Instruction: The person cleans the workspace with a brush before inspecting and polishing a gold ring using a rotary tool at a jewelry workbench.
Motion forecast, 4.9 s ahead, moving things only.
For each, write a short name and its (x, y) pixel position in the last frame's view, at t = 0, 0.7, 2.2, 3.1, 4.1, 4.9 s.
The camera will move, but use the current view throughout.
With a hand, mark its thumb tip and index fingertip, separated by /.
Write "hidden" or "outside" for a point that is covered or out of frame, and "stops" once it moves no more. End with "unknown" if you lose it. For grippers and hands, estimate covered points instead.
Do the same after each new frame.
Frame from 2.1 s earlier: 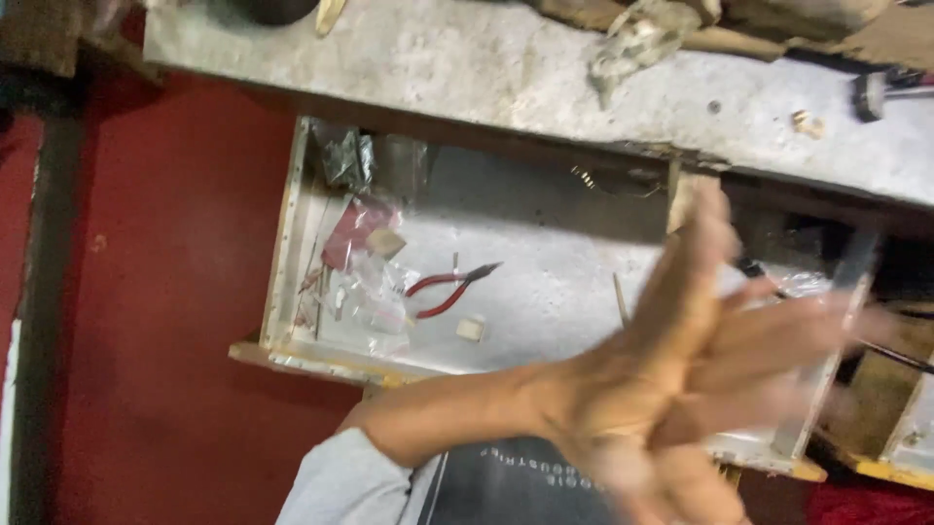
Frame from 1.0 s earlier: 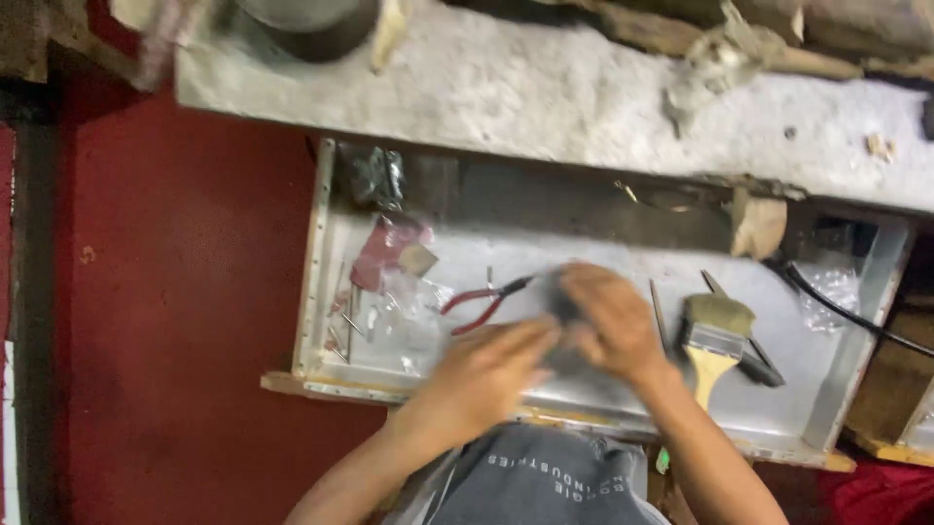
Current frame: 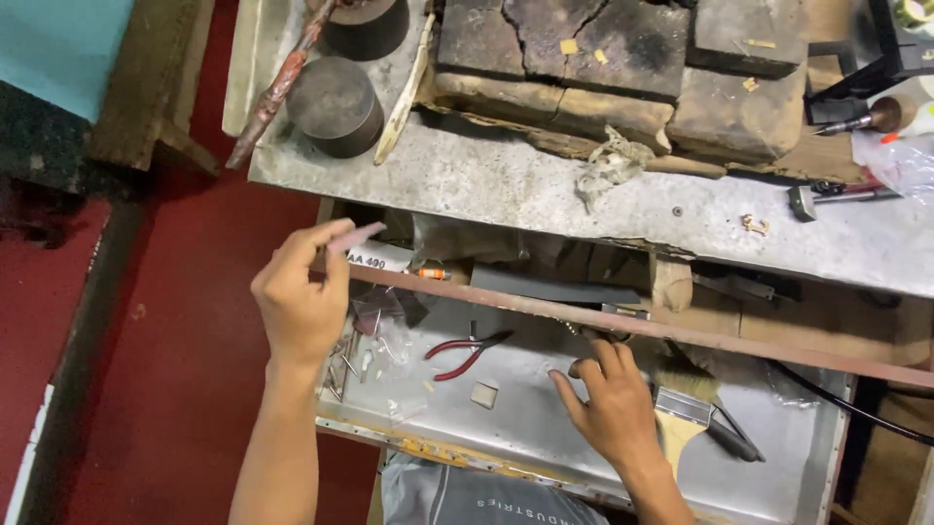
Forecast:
gold ring with green pattern: hidden hidden (625, 356) (588, 364) (589, 369) (588, 372)
reddish-brown wooden drawer with metal handle: (598, 318) (598, 330) (624, 261) stops
left hand: (332, 240)/(344, 225) (389, 317)/(370, 300) (572, 363)/(578, 322) (570, 366)/(574, 344) (589, 389)/(580, 363) (593, 400)/(575, 354)
right hand: (554, 375)/(582, 374) (713, 369)/(726, 367) (650, 361)/(633, 354) (592, 379)/(604, 357) (598, 391)/(611, 348) (604, 389)/(611, 347)

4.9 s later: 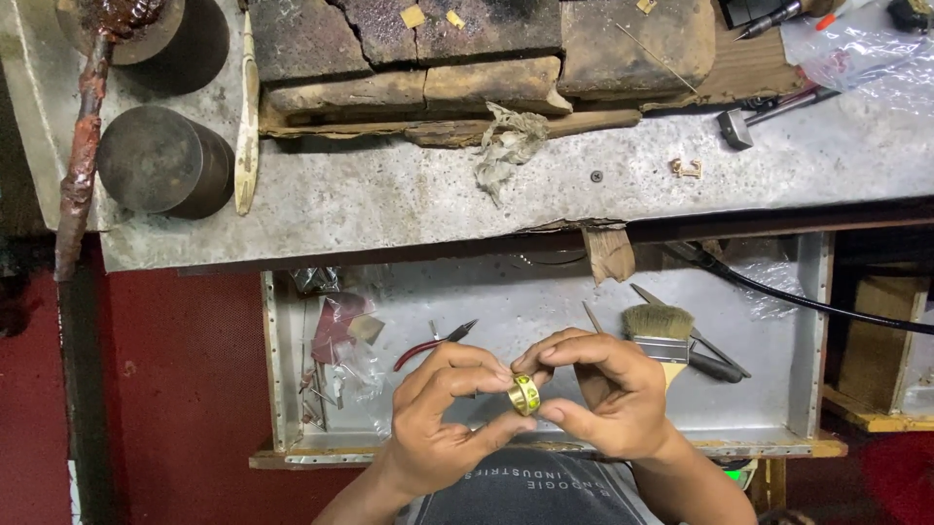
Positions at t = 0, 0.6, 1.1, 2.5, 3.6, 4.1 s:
left hand: (535, 423)/(504, 380) (525, 411)/(511, 367) (522, 410)/(510, 377) (524, 420)/(513, 388) (515, 411)/(502, 387) (508, 412)/(500, 385)
right hand: (544, 408)/(544, 358) (541, 405)/(553, 367) (543, 410)/(558, 370) (546, 398)/(561, 364) (543, 410)/(563, 372) (538, 413)/(558, 373)

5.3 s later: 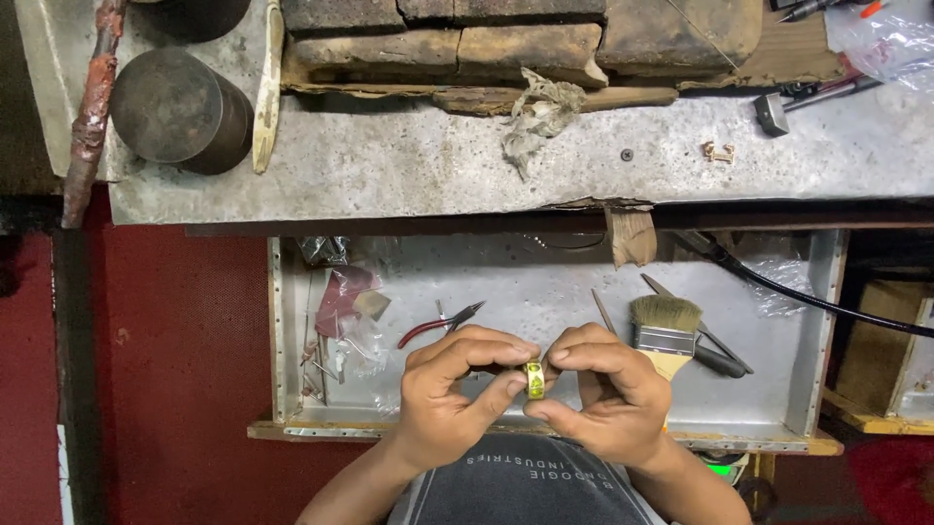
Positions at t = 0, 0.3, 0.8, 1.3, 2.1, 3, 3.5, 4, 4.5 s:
left hand: (524, 379)/(524, 355) (522, 380)/(522, 356) (530, 394)/(518, 372) (528, 399)/(518, 378) (528, 405)/(516, 377) (544, 416)/(530, 387) (547, 416)/(533, 387) (536, 406)/(536, 375) (535, 407)/(531, 371)
right hand: (532, 413)/(557, 359) (532, 412)/(555, 358) (558, 392)/(593, 359) (560, 399)/(590, 363) (554, 392)/(581, 353) (563, 385)/(583, 352) stops

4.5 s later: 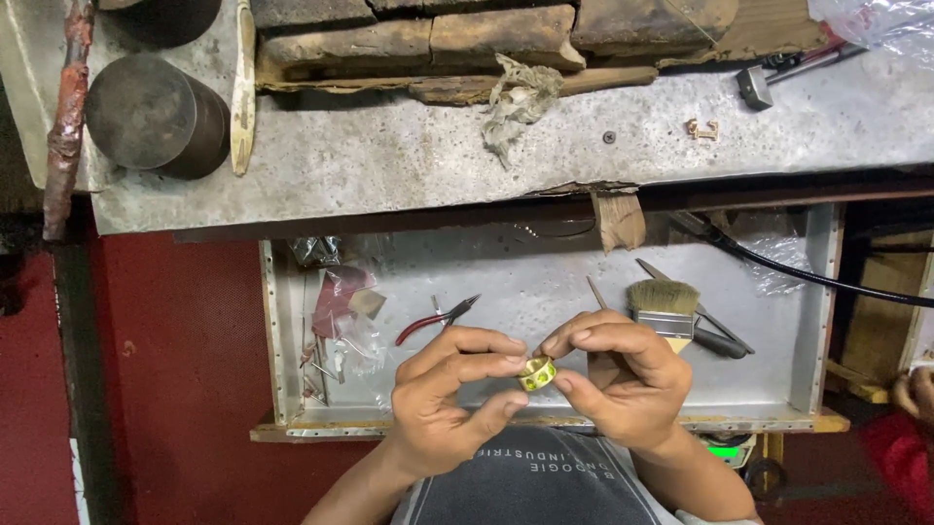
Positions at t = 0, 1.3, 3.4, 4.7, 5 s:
gold ring with green pattern: (537, 373) (373, 431) (509, 414) (438, 252) (431, 235)
left hand: (523, 397)/(519, 361) (375, 451)/(363, 433) (499, 428)/(499, 405) (428, 264)/(430, 246) (422, 249)/(404, 271)
right hand: (555, 376)/(577, 340) (746, 357)/(753, 333) (905, 399)/(912, 424) (719, 235)/(747, 223) (720, 223)/(741, 202)

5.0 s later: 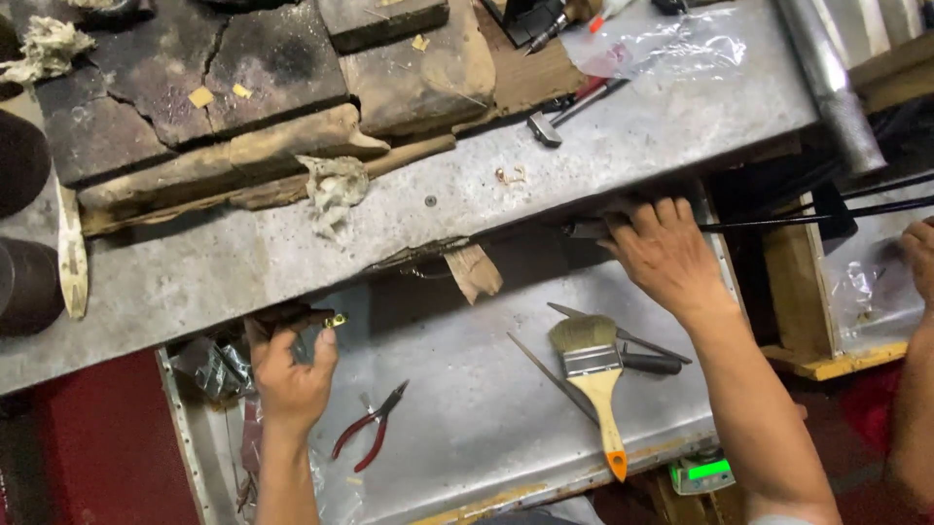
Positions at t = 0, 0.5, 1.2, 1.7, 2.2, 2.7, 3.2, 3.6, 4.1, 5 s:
gold ring with green pattern: (336, 319) (265, 335) (259, 353) (301, 365) (412, 377) (426, 313) (435, 299) (439, 299) (441, 297) hidden
silver rotary tool handpiece: (591, 229) (591, 229) (591, 229) (567, 263) (677, 361) (580, 382) (534, 339) (546, 342) (547, 342) (555, 332)
left hand: (328, 336)/(316, 362) (265, 343)/(263, 325) (256, 368)/(254, 353) (297, 375)/(292, 363) (425, 394)/(414, 363) (439, 323)/(428, 300) (449, 312)/(436, 284) (456, 309)/(445, 282) (450, 305)/(441, 278) unknown
right hand: (603, 240)/(613, 218) (572, 277)/(584, 258) (655, 189)/(691, 193) (579, 286)/(586, 259) (696, 354)/(689, 329) (541, 409)/(533, 357) (518, 353)/(521, 314) (529, 350)/(537, 321) (531, 349)/(538, 318) (547, 338)/(562, 309)

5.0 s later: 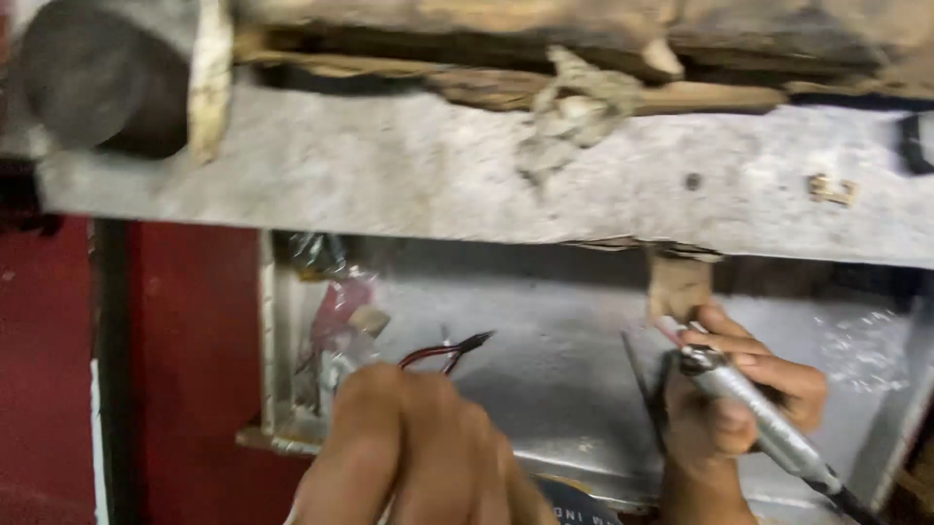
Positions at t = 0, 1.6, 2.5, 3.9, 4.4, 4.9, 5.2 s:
silver rotary tool handpiece: (747, 405) (742, 405) (727, 411) stops
right hand: (736, 411)/(752, 370) (724, 417)/(739, 370) (700, 408)/(719, 372) (695, 408)/(719, 374) (696, 409)/(719, 371) stops

